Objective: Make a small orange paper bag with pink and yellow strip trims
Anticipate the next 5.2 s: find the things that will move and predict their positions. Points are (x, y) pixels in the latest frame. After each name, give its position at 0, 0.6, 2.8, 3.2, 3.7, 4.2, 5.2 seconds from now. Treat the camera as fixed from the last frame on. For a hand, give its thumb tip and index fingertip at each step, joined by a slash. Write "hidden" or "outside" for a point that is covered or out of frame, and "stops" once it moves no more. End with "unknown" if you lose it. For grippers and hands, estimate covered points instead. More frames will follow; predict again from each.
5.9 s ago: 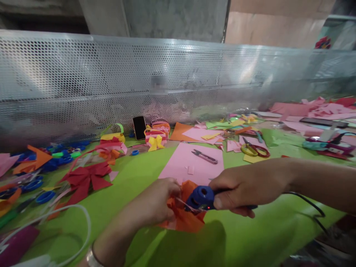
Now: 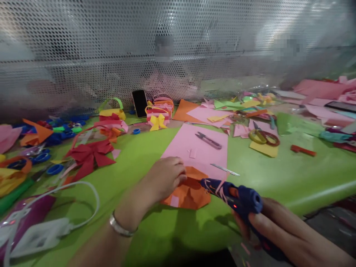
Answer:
blue hot glue gun: (239, 200) (219, 185) (304, 195) (257, 180) (251, 176) (257, 176) (303, 183)
left hand: (185, 177)/(185, 177) (188, 175)/(186, 175) (206, 179)/(200, 173) (202, 170)/(205, 172) (206, 173)/(206, 176) (203, 170)/(203, 174) (197, 175)/(204, 181)
right hand: (240, 208)/(229, 204) (220, 191)/(221, 197) (307, 200)/(296, 217) (255, 184)/(247, 197) (254, 178)/(250, 195) (256, 177)/(258, 198) (297, 189)/(302, 208)

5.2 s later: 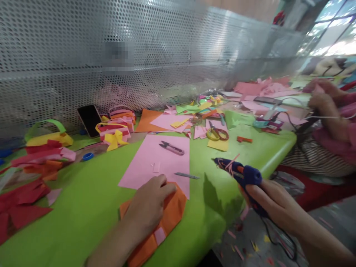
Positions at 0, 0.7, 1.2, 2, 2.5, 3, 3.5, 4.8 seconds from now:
blue hot glue gun: (245, 177) (233, 129) (242, 135) stops
orange paper bag with pink tabs: (157, 220) (155, 220) (155, 217) (112, 174) (131, 177) (62, 164) (87, 164) hidden
left hand: (163, 195)/(173, 198) (161, 183)/(160, 186) (145, 215)/(143, 191) (101, 180)/(94, 181) (121, 182)/(117, 178) (66, 178)/(53, 178) (86, 179)/(78, 167) unknown
right hand: (241, 184)/(250, 198) (228, 131)/(227, 129) (177, 203)/(167, 190) (148, 159)/(143, 145) (133, 178)/(136, 172) (161, 129)/(161, 128) (235, 81)/(223, 93) (201, 106)/(202, 102)

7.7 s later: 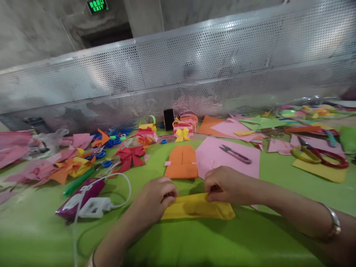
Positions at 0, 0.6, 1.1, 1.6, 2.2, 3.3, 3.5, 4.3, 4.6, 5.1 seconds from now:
long yellow paper strip: (196, 207) (189, 201) (190, 203) (189, 202) (190, 202) (194, 213) (195, 210) (189, 189) (195, 184) (197, 185)
left hand: (171, 196)/(175, 202) (168, 192)/(169, 197) (170, 193)/(170, 204) (165, 197)/(165, 208) (173, 196)/(171, 196) unknown
right hand: (211, 198)/(212, 200) (212, 189)/(211, 195) (210, 191)/(215, 199) (211, 192)/(215, 203) (213, 194)/(206, 192) (226, 209)/(225, 217) (224, 207)/(222, 212) (203, 189)/(206, 191) (206, 181)/(208, 189) (200, 190)/(204, 196)

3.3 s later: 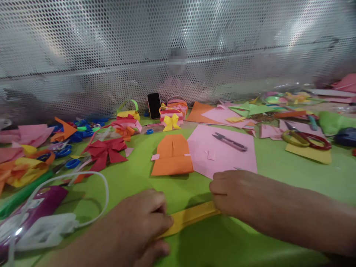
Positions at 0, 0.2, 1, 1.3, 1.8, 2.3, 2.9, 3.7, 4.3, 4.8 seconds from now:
long yellow paper strip: (189, 217) (191, 213) (182, 188) (190, 183) (193, 184) (196, 185) (193, 182) (169, 180) (171, 203) (169, 208)
right hand: (227, 208)/(227, 218) (223, 205)/(222, 212) (199, 187)/(203, 189) (202, 178)/(205, 187) (196, 189)/(200, 195) (218, 176)/(223, 185) (210, 179)/(220, 193) (185, 189)/(179, 181) (197, 163)/(204, 161) (196, 166)/(203, 165)

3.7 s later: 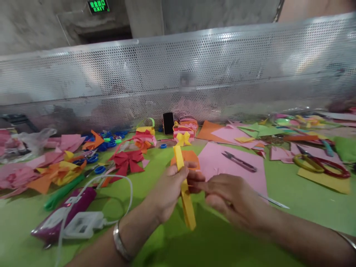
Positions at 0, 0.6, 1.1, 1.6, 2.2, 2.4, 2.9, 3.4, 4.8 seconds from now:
long yellow paper strip: (185, 189) (187, 209) (185, 213) (192, 206) (197, 186) (204, 188) (201, 183) (202, 188) (182, 176)
left hand: (191, 168)/(197, 168) (206, 189)/(211, 193) (209, 191)/(213, 201) (207, 202)/(210, 204) (193, 193)/(205, 192) unknown
right hand: (200, 197)/(193, 191) (210, 176)/(216, 174) (209, 179)/(215, 178) (216, 169)/(213, 162) (207, 182)/(203, 177) (204, 187)/(206, 193) (220, 179)/(219, 186) (213, 187)/(210, 189) (200, 205)/(197, 196)

